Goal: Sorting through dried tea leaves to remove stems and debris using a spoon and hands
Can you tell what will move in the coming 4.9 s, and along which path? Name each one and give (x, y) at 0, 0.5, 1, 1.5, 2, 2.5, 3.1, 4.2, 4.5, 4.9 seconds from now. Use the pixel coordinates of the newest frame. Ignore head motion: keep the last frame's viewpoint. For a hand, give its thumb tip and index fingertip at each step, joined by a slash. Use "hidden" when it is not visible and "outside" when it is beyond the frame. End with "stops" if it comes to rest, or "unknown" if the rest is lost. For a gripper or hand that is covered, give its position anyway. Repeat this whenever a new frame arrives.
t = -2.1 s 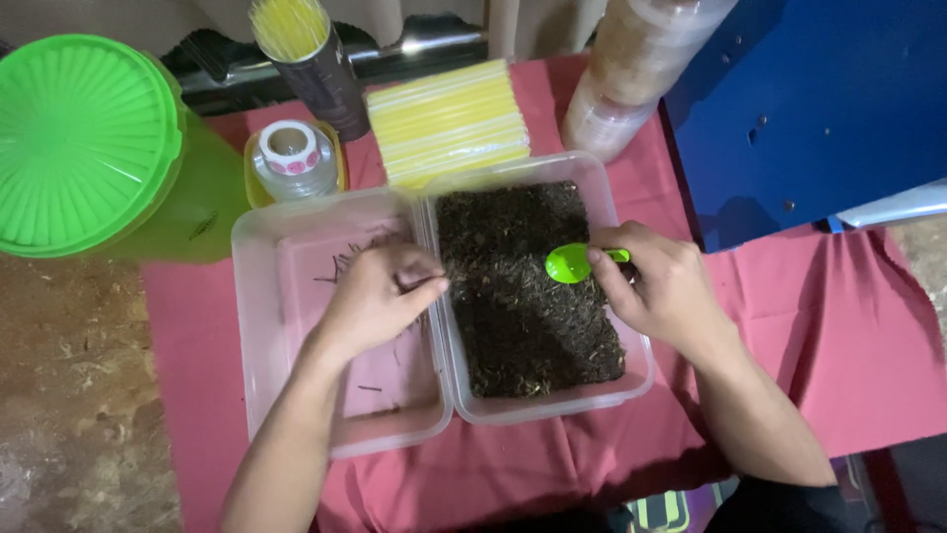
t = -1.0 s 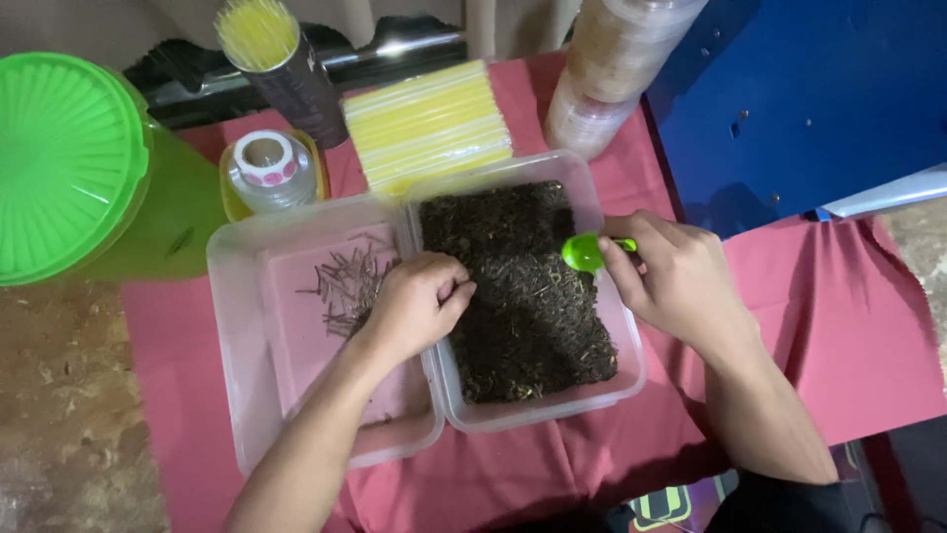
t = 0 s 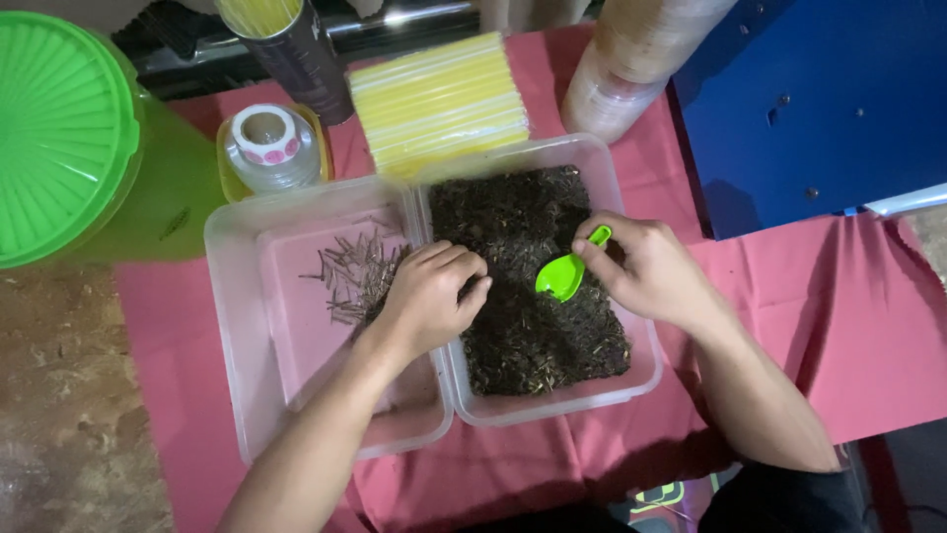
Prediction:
green plastic spoon: (568, 269) (564, 259) (539, 271) (562, 243) (608, 255) (564, 298) (576, 285) (613, 255) (594, 261) (593, 251)
left hand: (488, 277)/(480, 280) (499, 273)/(488, 280) (503, 278)/(489, 285) (495, 278)/(493, 273) (473, 257)/(480, 266) (491, 274)/(487, 276) (462, 273)/(466, 275) (508, 307)/(515, 294) (515, 321)/(519, 312) (519, 293)/(523, 291)
right hand: (579, 247)/(574, 246) (586, 226)/(578, 233) (555, 246)/(550, 251) (580, 257)/(575, 248) (618, 237)/(626, 239) (575, 274)/(586, 271) (592, 261)/(591, 257) (629, 237)/(632, 231) (608, 247)/(608, 231) (611, 232)/(611, 229)

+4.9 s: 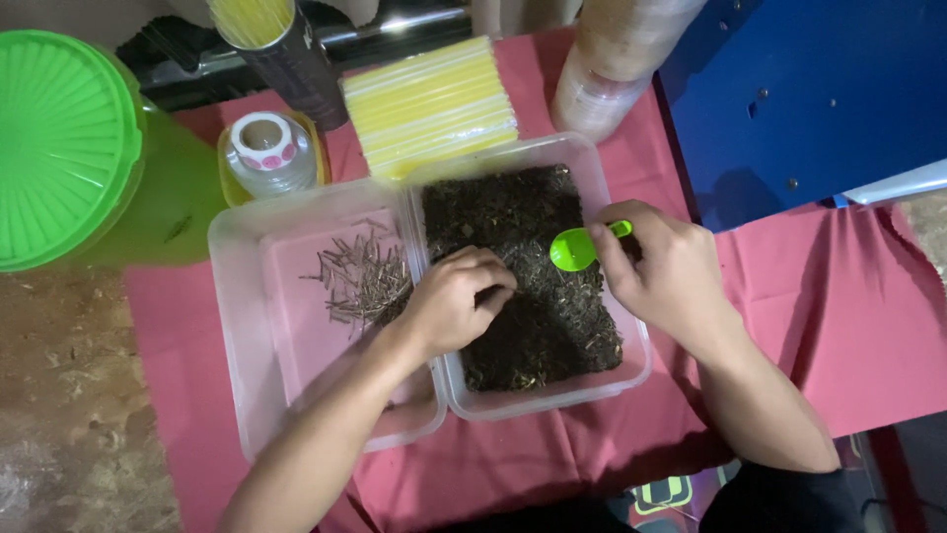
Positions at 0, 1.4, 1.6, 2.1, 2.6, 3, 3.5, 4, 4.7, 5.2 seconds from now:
green plastic spoon: (580, 246) (584, 242) (578, 244) (596, 237) (575, 250) (548, 246) (583, 245) (562, 235) (552, 258) (545, 203)
left hand: (511, 289)/(514, 287) (400, 266)/(404, 260) (366, 283)/(367, 282) (444, 290)/(447, 286) (453, 269)/(449, 274) (455, 271)/(447, 276) (455, 274)/(450, 279) (455, 273)/(449, 276) (457, 273)/(452, 273) (454, 274)/(457, 257)
right hand: (597, 227)/(597, 224) (608, 227)/(603, 226) (602, 228)/(597, 232) (611, 222)/(614, 225) (593, 230)/(598, 231) (563, 242)/(567, 243) (592, 248)/(597, 244) (578, 242)/(568, 231) (570, 260)/(555, 251) (566, 226)/(554, 213)

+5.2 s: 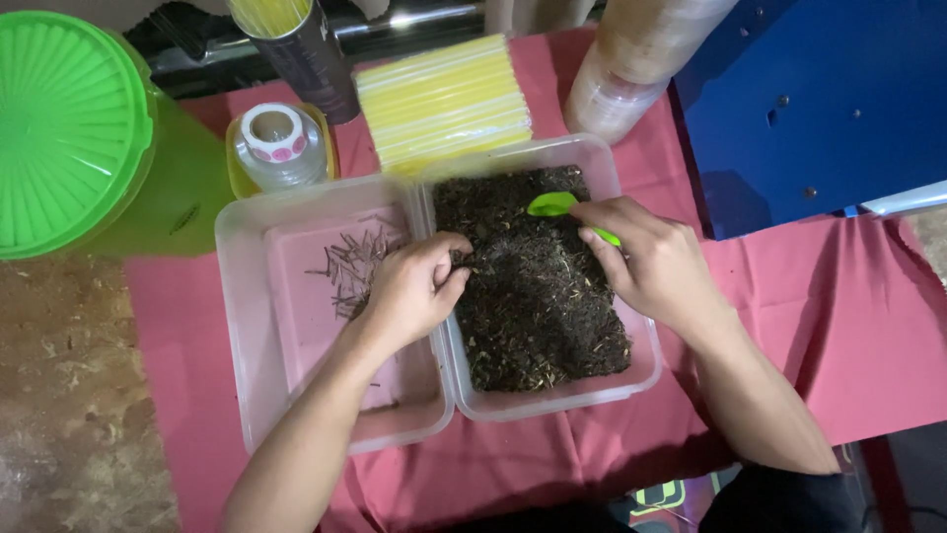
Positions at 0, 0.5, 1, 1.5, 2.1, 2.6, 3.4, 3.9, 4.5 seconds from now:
green plastic spoon: (559, 206) (547, 216) (556, 265) (561, 245) (570, 246) (549, 247) (576, 211) (579, 216) (567, 226)
left hand: (463, 275)/(467, 258) (461, 276)/(470, 256) (461, 270)/(466, 239) (465, 229)/(465, 221) (465, 241)/(469, 239) (464, 254)/(473, 247) (450, 250)/(461, 251) (422, 258)/(423, 249) (357, 277)/(362, 269)
right hand: (580, 230)/(568, 216) (562, 239)/(552, 223) (588, 290)/(569, 277) (582, 267)/(568, 254) (594, 271)/(578, 252) (580, 279)/(568, 260) (597, 232)/(585, 217) (605, 233)/(596, 225) (595, 248)/(580, 233)

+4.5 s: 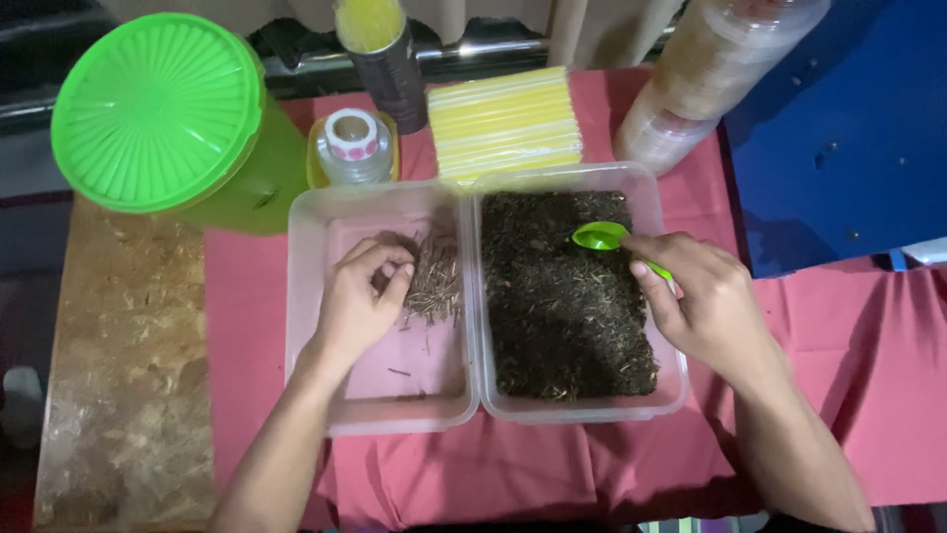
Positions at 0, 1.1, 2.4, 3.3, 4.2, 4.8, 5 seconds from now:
green plastic spoon: (607, 238) (588, 278) (589, 287) (615, 252) (568, 232) (580, 248) (581, 251)
left hand: (405, 268)/(410, 261) (507, 256)/(503, 257) (508, 258)/(506, 259) (528, 314)/(524, 306) (503, 254)/(509, 255) (513, 272)/(516, 260) (515, 273)/(518, 262)
right hand: (631, 261)/(618, 247) (618, 289)/(600, 281) (605, 280)/(604, 278) (647, 250)/(626, 243) (595, 243)/(580, 230) (613, 244)/(596, 239) (616, 245)/(595, 241)

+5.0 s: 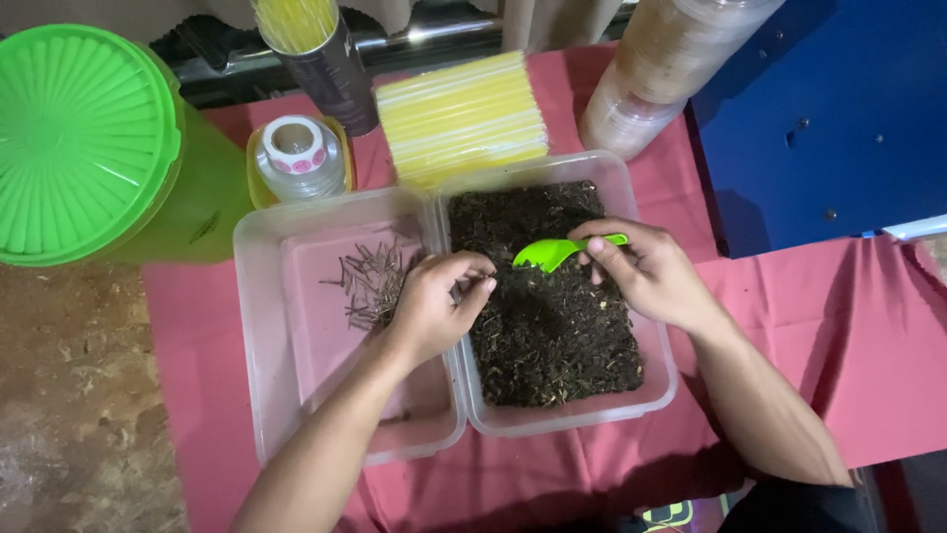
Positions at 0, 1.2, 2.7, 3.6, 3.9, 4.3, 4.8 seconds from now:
green plastic spoon: (558, 252) (588, 237) (563, 267) (552, 270) (538, 284) (548, 278) (539, 277)
left hand: (491, 281)/(494, 269) (492, 283)/(496, 274) (498, 280)/(499, 276) (419, 294)/(424, 287) (437, 306)/(433, 305) (506, 291)/(492, 285) (505, 289)/(492, 288)
right hand: (595, 243)/(572, 241) (608, 249)/(599, 238) (605, 245)/(583, 249) (597, 237)/(574, 245) (580, 250)/(557, 256) stops

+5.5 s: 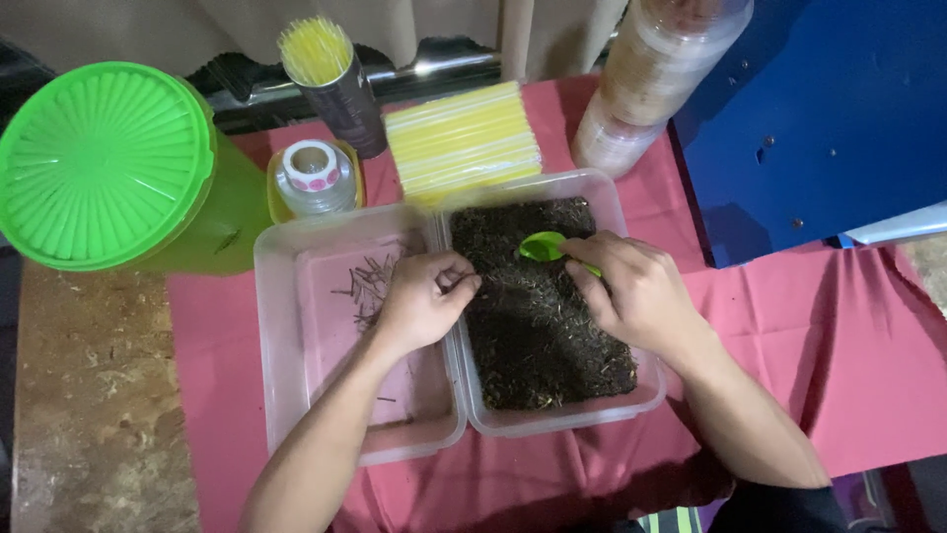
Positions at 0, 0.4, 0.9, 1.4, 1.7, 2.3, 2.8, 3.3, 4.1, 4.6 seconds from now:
green plastic spoon: (549, 247) (551, 251) (547, 297) (569, 251) (549, 263) (564, 277) (553, 275) (547, 273) (534, 272) (530, 272)
left hand: (475, 281)/(473, 281) (435, 279)/(432, 276) (464, 288)/(458, 281) (476, 282)/(480, 269) (475, 279)/(479, 270) (475, 280)/(480, 274) (476, 283)/(479, 276) (475, 270)/(483, 266) (492, 281)/(492, 273) (491, 288)/(488, 281)
right hand: (566, 263)/(562, 247) (567, 262)/(563, 250) (561, 284)/(554, 278) (588, 242)/(577, 235) (568, 251)/(556, 248) (580, 250)/(574, 256) (572, 247)/(561, 252) (571, 244)/(559, 246) (560, 250)/(546, 255) (555, 253)/(544, 256)

